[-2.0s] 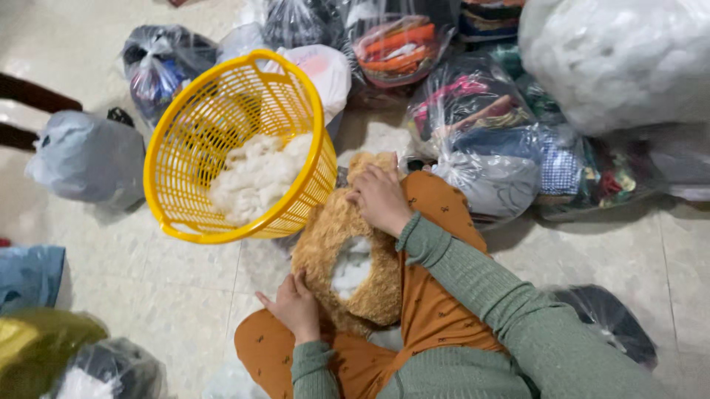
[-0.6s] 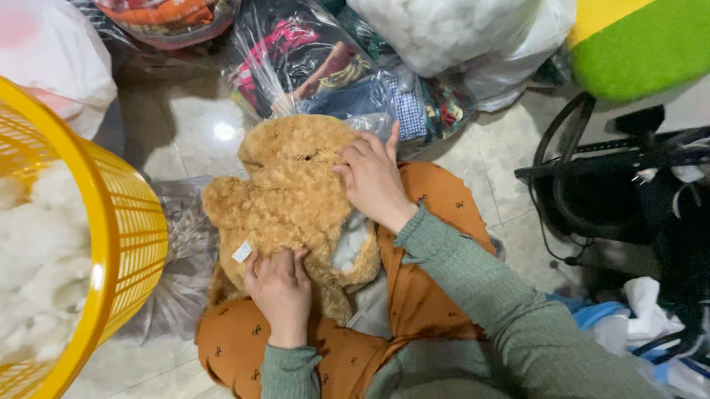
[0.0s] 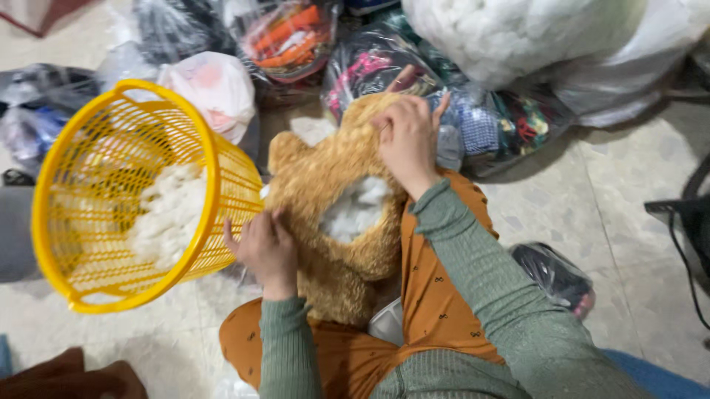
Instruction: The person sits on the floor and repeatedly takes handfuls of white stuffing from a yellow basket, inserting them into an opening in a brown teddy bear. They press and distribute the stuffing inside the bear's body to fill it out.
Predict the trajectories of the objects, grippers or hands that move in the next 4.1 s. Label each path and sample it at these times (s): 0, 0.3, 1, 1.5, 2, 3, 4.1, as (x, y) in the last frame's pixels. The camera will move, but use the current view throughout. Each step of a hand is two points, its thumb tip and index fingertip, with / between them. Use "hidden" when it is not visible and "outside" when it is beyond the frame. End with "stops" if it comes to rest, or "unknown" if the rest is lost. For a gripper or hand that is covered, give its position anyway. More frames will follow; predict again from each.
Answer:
brown teddy bear: (338, 199) (341, 189) (349, 189) (337, 194) (328, 192) (316, 200) (329, 214)
left hand: (277, 213)/(275, 222) (275, 167)/(271, 175) (319, 148)/(303, 137) (307, 144)/(300, 150) (305, 145)/(298, 147) (264, 230)/(268, 239) (291, 271)/(293, 279)
right hand: (377, 120)/(381, 126) (363, 119)/(379, 113) (356, 151)/(374, 111) (348, 151)/(373, 110) (356, 154)/(364, 156) (315, 149)/(324, 151) (360, 196)/(365, 185)

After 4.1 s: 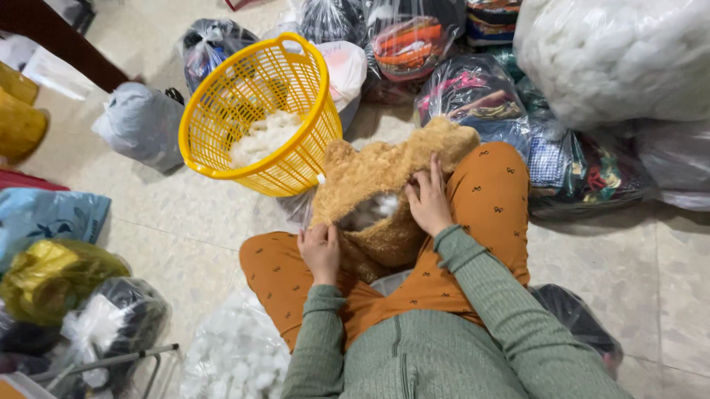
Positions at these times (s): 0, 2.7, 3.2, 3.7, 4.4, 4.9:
brown teddy bear: (377, 194) (401, 247) (406, 268) (398, 239) (413, 215) (390, 202)
left hand: (331, 227)/(330, 235) (402, 266)/(399, 263) (394, 246)/(383, 232) (388, 236)/(373, 215) (387, 231)/(377, 208) (370, 236)/(353, 217)
right hand: (407, 188)/(414, 182) (404, 224)/(406, 219) (422, 235)/(428, 236) (414, 219)/(419, 216) (411, 208)/(425, 200) (394, 199)/(408, 167)

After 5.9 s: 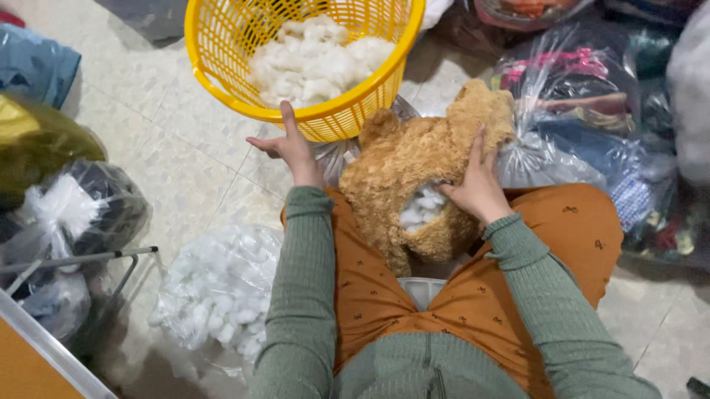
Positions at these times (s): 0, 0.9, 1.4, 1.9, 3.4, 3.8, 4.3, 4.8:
brown teddy bear: (419, 177) (445, 181) (445, 181) (431, 189) (487, 140) (430, 173) (434, 161) (451, 142)
yellow plastic basket: (305, 55) (267, 89) (158, 199) (163, 178) (222, 170) stops
left hand: (288, 106)/(245, 138) (268, 187)/(273, 172) (242, 238)/(240, 226) (278, 189)/(268, 176) (454, 182)/(448, 167) (379, 176)/(373, 164) (384, 162)/(377, 148) (382, 156)/(373, 144)
right hand: (433, 185)/(488, 124) (346, 121)/(351, 113) (289, 179)/(282, 149) (433, 166)/(439, 127) (559, 99)/(537, 62) (484, 159)/(508, 105) (482, 141)/(483, 134) (520, 115)/(520, 93)

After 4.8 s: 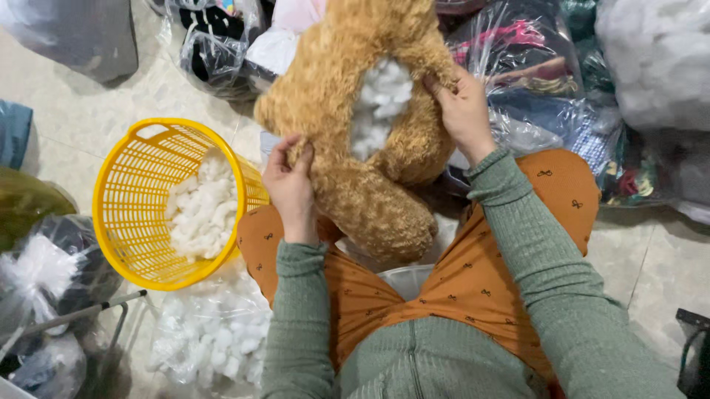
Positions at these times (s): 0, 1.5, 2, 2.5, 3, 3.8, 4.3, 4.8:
brown teddy bear: (366, 116) (355, 144) (362, 151) (360, 150) (375, 163) (380, 158) (373, 159) (372, 161)
left hand: (308, 145)/(297, 134) (375, 143)/(365, 137) (347, 123)/(338, 78) (360, 135)/(320, 85) (344, 177)/(320, 168) (364, 166)/(330, 150) (381, 131)/(371, 74) (379, 116)/(366, 66)
right hand: (425, 76)/(422, 55) (407, 135)/(417, 139) (400, 160)/(412, 162) (379, 166)/(398, 155) (405, 169)/(422, 184) (416, 154)/(421, 159) (397, 143)/(410, 145) (399, 125)/(405, 133)

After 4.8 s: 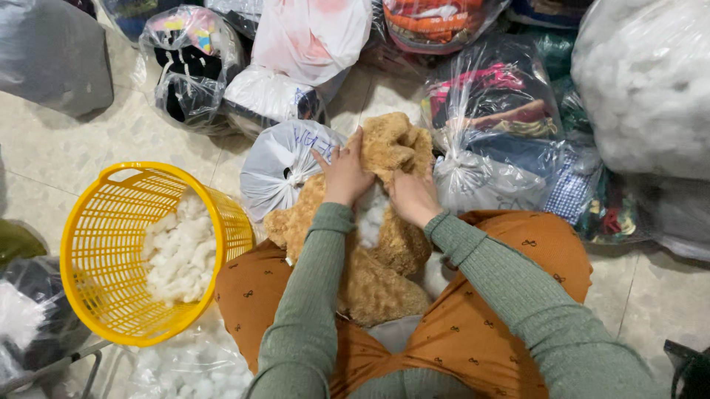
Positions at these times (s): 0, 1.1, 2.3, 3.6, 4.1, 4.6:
brown teddy bear: (366, 219) (371, 211) (363, 191) (370, 218) (365, 203) (360, 219)
left hand: (371, 173)/(356, 127) (378, 178)/(350, 149) (354, 190)/(346, 157) (384, 174)/(358, 123) (348, 176)/(340, 165) (366, 180)/(364, 133)
right hand: (392, 183)/(398, 189) (394, 176)/(407, 172) (406, 188)/(406, 163) (401, 185)/(412, 189) (397, 182)/(402, 179) (379, 197)/(398, 184)

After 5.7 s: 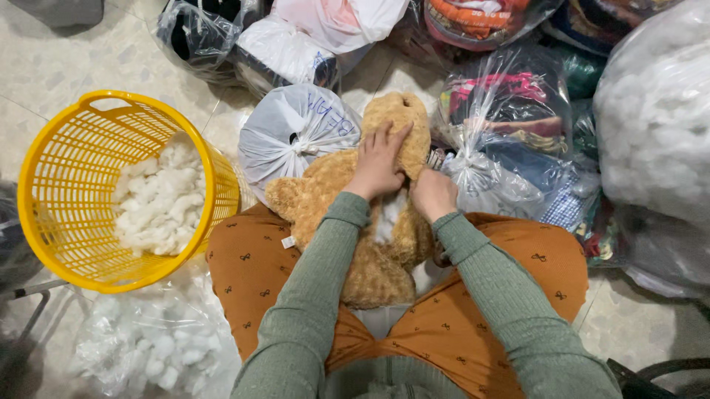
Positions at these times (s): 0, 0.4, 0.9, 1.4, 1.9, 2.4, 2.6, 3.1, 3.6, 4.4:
brown teddy bear: (372, 205) (371, 208) (369, 204) (368, 205) (371, 196) (376, 191) (369, 189) (379, 194) (368, 189) (376, 198)
left hand: (393, 172)/(403, 121) (381, 162)/(384, 132) (368, 171)/(385, 122) (378, 181)/(388, 163) (381, 191)/(343, 140) (372, 188)/(362, 140) (370, 169)/(362, 121) (374, 198)/(376, 156) (376, 187)/(373, 152) (364, 197)/(372, 163)
right hand: (412, 184)/(424, 170) (410, 183)/(426, 158) (432, 170)/(439, 133) (435, 170)/(442, 124) (398, 178)/(427, 156) (411, 194)/(418, 190) (412, 172)/(418, 163) (411, 190)/(415, 176) (413, 191)/(415, 186) (414, 201)/(425, 187)

